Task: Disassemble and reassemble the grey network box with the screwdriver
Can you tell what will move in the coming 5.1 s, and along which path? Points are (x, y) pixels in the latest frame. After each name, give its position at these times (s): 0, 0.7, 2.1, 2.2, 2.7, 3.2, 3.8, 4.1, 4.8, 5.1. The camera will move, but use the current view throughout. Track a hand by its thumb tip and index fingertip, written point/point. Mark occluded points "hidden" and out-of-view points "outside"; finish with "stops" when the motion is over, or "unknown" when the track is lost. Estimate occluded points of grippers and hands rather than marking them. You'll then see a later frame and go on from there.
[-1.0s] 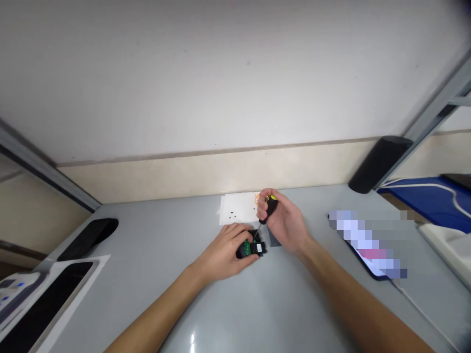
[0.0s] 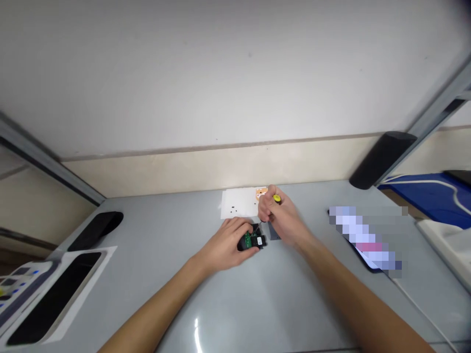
black and yellow screwdriver: (271, 209) (268, 207) (269, 209) (271, 208) (272, 210) (266, 208) (271, 194) (271, 193) (266, 196) (267, 196)
left hand: (256, 248)/(252, 241) (256, 249)/(250, 242) (257, 250)/(252, 243) (258, 251)/(253, 243) (258, 249)/(253, 241) (258, 249)/(253, 241) (254, 241)/(253, 237) (236, 218)/(240, 221) (234, 216)/(237, 216) (233, 215)/(236, 216)
right hand: (264, 189)/(270, 203) (267, 185)/(266, 199) (264, 189)/(272, 202) (268, 184)/(271, 200) (260, 188)/(274, 200) (261, 192)/(262, 199) (269, 185)/(271, 192) (273, 181)/(274, 189) stops

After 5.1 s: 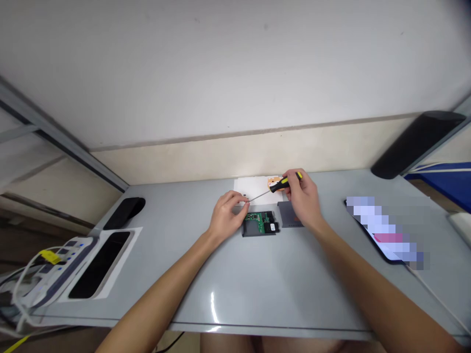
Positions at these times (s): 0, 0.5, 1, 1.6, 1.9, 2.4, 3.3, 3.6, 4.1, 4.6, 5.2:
black and yellow screwdriver: (280, 184) (280, 185) (273, 192) (270, 196) (267, 198) (268, 198) (268, 197) (268, 196) (267, 198) (256, 200) (252, 197)
left hand: (245, 203)/(248, 204) (246, 204)/(249, 204) (244, 207)/(250, 204) (235, 209)/(246, 215) (237, 210)/(247, 216) stops
right hand: (285, 168)/(284, 179) (285, 168)/(284, 179) (274, 179)/(275, 186) (267, 184)/(269, 192) (266, 187)/(267, 192) (267, 186)/(268, 193) (268, 183)/(269, 191) (269, 183)/(270, 190) (268, 183)/(270, 190) (251, 190)/(255, 197) (248, 195)/(252, 197)

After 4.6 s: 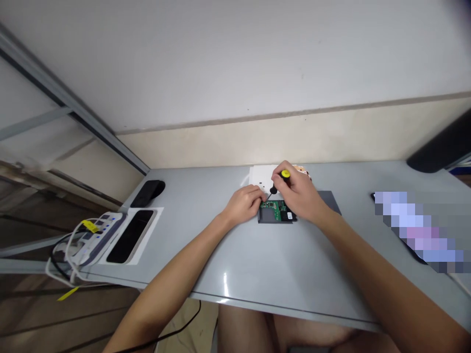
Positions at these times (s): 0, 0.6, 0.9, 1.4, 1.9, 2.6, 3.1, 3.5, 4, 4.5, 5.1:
black and yellow screwdriver: (277, 186) (273, 183) (275, 183) (275, 177) (281, 176) (279, 180) (275, 179) (275, 181) stops
left hand: (254, 198)/(263, 204) (255, 197)/(263, 204) (254, 198)/(263, 204) (255, 197)/(262, 204) (255, 197)/(263, 204) (256, 198)/(264, 207) (293, 246)/(289, 253) (290, 242)/(289, 249) (293, 244)/(290, 251) (294, 244)/(287, 249) (294, 241)/(293, 247)
right hand: (272, 176)/(275, 183) (269, 180)/(273, 182) (269, 173)/(273, 178) (282, 155)/(268, 164) (288, 149)/(274, 160) (292, 148)/(279, 167) (284, 153)/(278, 169) (282, 153)/(280, 172) (281, 154)/(277, 168) (279, 155)/(276, 169) (277, 156)/(275, 170)

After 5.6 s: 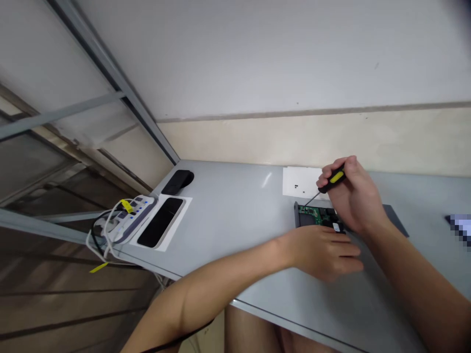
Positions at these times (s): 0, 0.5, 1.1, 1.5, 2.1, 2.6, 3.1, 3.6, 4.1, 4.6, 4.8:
black and yellow screwdriver: (329, 183) (330, 184) (329, 184) (332, 184) (342, 184) (344, 188) (343, 188) (344, 190) (343, 183) (340, 186) (345, 191)
left hand: (344, 258)/(334, 265) (343, 258)/(336, 264) (339, 253)/(330, 257) (270, 186)/(279, 192) (236, 181)/(241, 176) (185, 189)/(202, 188) (201, 280)/(197, 284) (254, 194)/(260, 191) (283, 195)/(296, 200) (276, 205)/(286, 215) (286, 199)/(297, 206)
right hand: (349, 155)/(335, 171) (348, 155)/(335, 171) (347, 155)/(335, 171) (350, 155)/(336, 172) (355, 159)/(333, 176) (355, 163)/(333, 178) (356, 162)/(334, 177) (353, 165)/(336, 178) (362, 151)/(332, 165) (354, 160)/(336, 175) (351, 163)/(343, 176)

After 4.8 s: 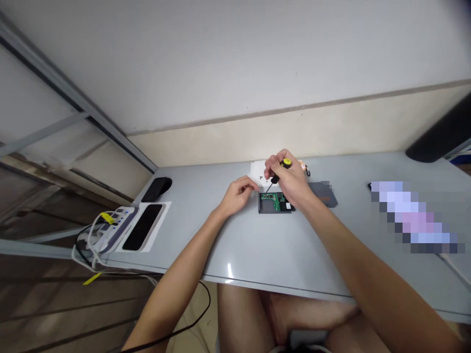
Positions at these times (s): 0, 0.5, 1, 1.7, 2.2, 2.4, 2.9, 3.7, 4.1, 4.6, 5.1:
black and yellow screwdriver: (276, 176) (273, 173) (327, 138) (326, 192) (306, 200) (297, 197) (293, 195) (295, 169) (294, 174) (301, 170) (297, 176)
network box base with green circuit board: (275, 203) (275, 203) (277, 203) (275, 201) (269, 199) (265, 199) hidden hidden (279, 199) stops
grey network box cover: (321, 194) (321, 194) (321, 194) (304, 195) (288, 200) (281, 200) (276, 198) (283, 197) (279, 193) stops
left hand: (249, 189)/(258, 195) (259, 192)/(264, 197) (261, 194)/(265, 196) (261, 215)/(267, 188) (267, 214)/(268, 188) (270, 214)/(269, 186) (272, 214)/(274, 188) (270, 201)/(274, 193) (264, 188)/(258, 202) (270, 200)/(268, 192) (267, 200)/(267, 181)
right hand: (269, 155)/(279, 165) (272, 151)/(273, 161) (304, 135)/(301, 141) (307, 202)/(297, 191) (298, 213)/(282, 196) (292, 212)/(277, 196) (281, 201)/(279, 197) (304, 156)/(297, 169) (302, 159)/(295, 172) (316, 150)/(306, 167) (311, 157)/(303, 171)

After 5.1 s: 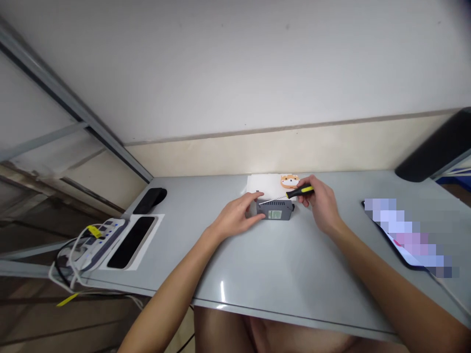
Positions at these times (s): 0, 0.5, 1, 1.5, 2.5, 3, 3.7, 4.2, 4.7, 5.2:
black and yellow screwdriver: (293, 193) (294, 194) (293, 187) (285, 190) (319, 187) (316, 190) (315, 190) (316, 190) (320, 188) (300, 185)
left hand: (263, 215)/(264, 196) (260, 211)/(260, 208) (260, 210)/(260, 210) (259, 209)/(261, 209) (254, 206)/(257, 210) (268, 210)/(278, 205) (270, 212)/(281, 207) (269, 212)/(282, 206) (268, 212)/(281, 208) (262, 212)/(260, 206)
right hand: (306, 175)/(298, 188) (307, 178)/(300, 189) (302, 175)/(297, 186) (293, 179)/(288, 188) (334, 165)/(325, 181) (327, 171)/(321, 184) (327, 170)/(320, 184) (329, 170)/(322, 184) (336, 168)/(328, 182) (312, 170)/(302, 183)

